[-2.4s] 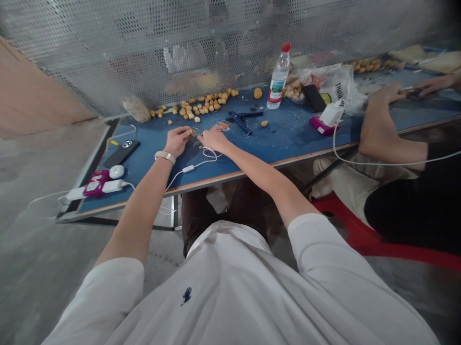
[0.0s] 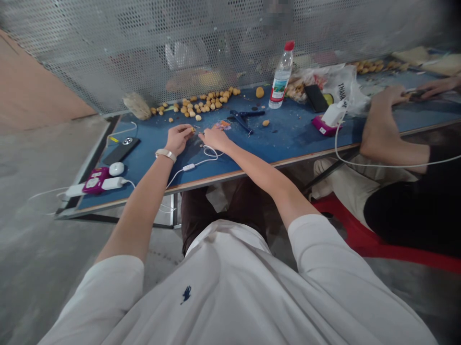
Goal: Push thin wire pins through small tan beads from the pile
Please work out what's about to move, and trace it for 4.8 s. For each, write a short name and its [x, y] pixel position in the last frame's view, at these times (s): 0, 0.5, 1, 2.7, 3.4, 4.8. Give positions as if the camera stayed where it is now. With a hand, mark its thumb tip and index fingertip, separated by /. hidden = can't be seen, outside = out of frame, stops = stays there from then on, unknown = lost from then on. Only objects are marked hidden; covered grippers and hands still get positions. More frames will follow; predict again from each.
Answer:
black pen-style mini drill: [202, 134] [202, 134] [202, 134] [202, 133] [203, 131] [217, 129]
left hand: [196, 128]/[189, 127] [195, 130]/[190, 127] [195, 130]/[190, 127] [197, 127]/[189, 127] [192, 113]/[187, 127] [188, 172]/[192, 170]
right hand: [197, 132]/[205, 137] [195, 133]/[204, 137] [196, 133]/[204, 135] [194, 133]/[203, 136] [200, 128]/[206, 134] [208, 130]/[215, 133]

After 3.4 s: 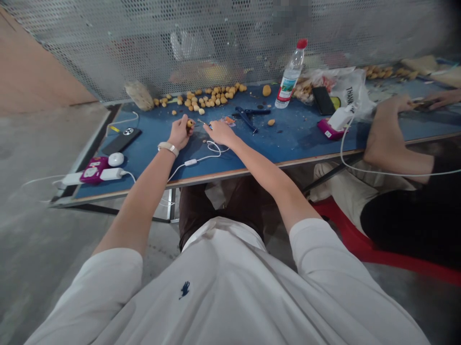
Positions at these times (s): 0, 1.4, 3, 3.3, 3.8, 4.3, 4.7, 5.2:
black pen-style mini drill: [207, 126] [217, 126] hidden hidden [204, 121] stops
thin wire pin: hidden hidden hidden [200, 121] [196, 120] [195, 115] stops
left hand: [196, 107]/[190, 121] [189, 167]/[194, 165] unknown
right hand: [203, 123]/[209, 130] [212, 125]/[218, 129] [212, 135]/[213, 133] [194, 127]/[200, 126] [185, 123]/[192, 122] [185, 119]/[190, 116] stops

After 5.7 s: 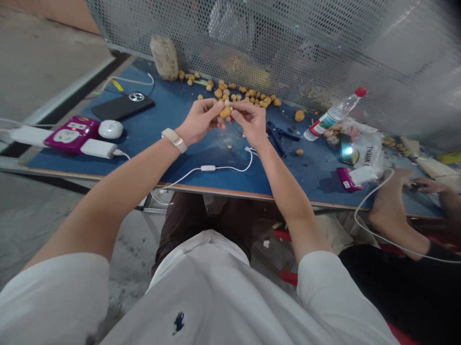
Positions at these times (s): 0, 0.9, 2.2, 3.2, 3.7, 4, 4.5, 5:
small tan bead: [225, 112] [225, 112] [215, 113] [207, 122] hidden hidden hidden hidden
thin wire pin: [230, 105] [229, 107] [227, 119] hidden hidden hidden hidden hidden
left hand: [227, 97]/[219, 113] [227, 102]/[220, 111] [216, 120]/[217, 114] [212, 130]/[211, 130] [210, 128]/[212, 127] [210, 118]/[211, 124] [210, 118]/[206, 120] [212, 118]/[211, 120]
right hand: [222, 107]/[221, 107] [222, 109]/[222, 108] [217, 125]/[222, 116] [239, 139]/[241, 137] [230, 150]/[228, 151] [227, 150]/[223, 149] [225, 148]/[226, 149] [239, 120]/[238, 121]

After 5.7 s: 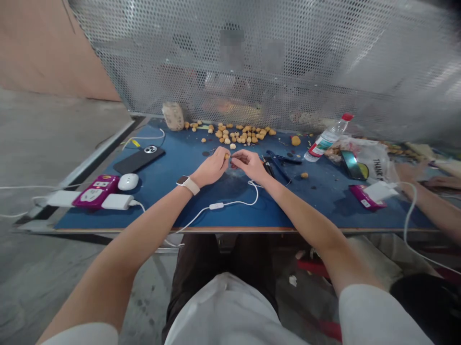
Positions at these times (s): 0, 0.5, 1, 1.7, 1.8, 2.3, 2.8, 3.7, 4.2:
left hand: [226, 159]/[228, 158] [225, 164]/[225, 158] [228, 163]/[223, 160] [228, 158]/[227, 154] [229, 157]/[227, 154] [226, 154]/[224, 154] [227, 150]/[223, 155] [228, 155]/[224, 158] [232, 159]/[226, 164]

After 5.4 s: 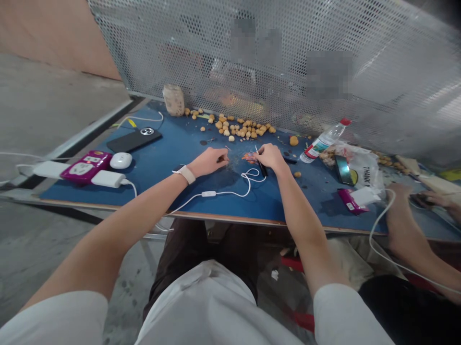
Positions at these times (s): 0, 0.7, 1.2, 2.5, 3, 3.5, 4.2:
black pen-style mini drill: [261, 163] [248, 152] [244, 154] [253, 152] [252, 152] [252, 152] [249, 144]
left hand: [226, 163]/[221, 163] [224, 165]/[221, 165] [225, 169]/[224, 169] [213, 140]/[210, 140] [204, 130]/[206, 127] [236, 118]/[232, 119] [250, 128]/[241, 131]
right hand: [253, 156]/[256, 159] [243, 145]/[240, 151] [241, 149]/[238, 157] [236, 145]/[250, 157] [240, 142]/[250, 158] [240, 143]/[250, 157] [242, 139]/[239, 138]

